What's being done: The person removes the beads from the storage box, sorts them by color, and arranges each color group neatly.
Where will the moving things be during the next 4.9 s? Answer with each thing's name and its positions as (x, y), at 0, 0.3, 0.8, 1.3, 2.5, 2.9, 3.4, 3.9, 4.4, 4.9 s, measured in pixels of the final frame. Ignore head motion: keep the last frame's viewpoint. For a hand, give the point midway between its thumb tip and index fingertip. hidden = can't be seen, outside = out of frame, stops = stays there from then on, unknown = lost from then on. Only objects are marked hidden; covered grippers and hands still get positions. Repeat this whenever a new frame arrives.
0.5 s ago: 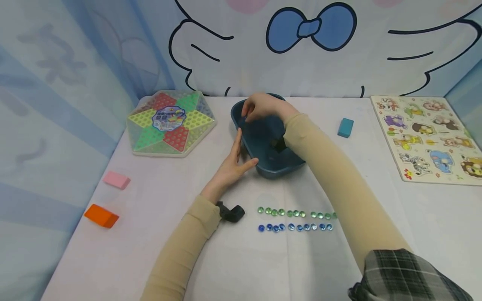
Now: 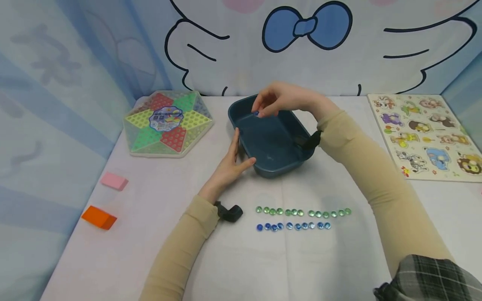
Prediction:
blue glass bead: (256, 113) (279, 140) (311, 180) (333, 207) (337, 226) stops
right hand: (257, 115) (280, 141) (312, 181) (334, 209) (337, 227) (337, 224) (322, 203) (287, 163) (253, 119) (244, 126)

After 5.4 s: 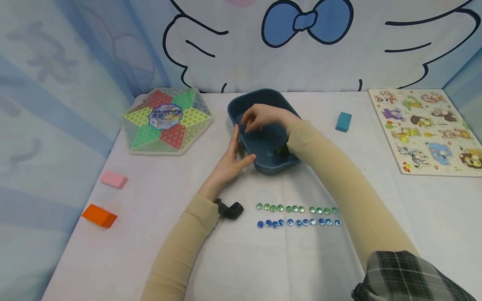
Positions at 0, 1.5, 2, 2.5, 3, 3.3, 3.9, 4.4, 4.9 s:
blue glass bead: hidden hidden (262, 121) (295, 151) (331, 190) (345, 203) (347, 220) stops
right hand: (245, 128) (248, 124) (264, 123) (296, 152) (332, 190) (345, 203) (347, 220) (344, 221) (343, 222)

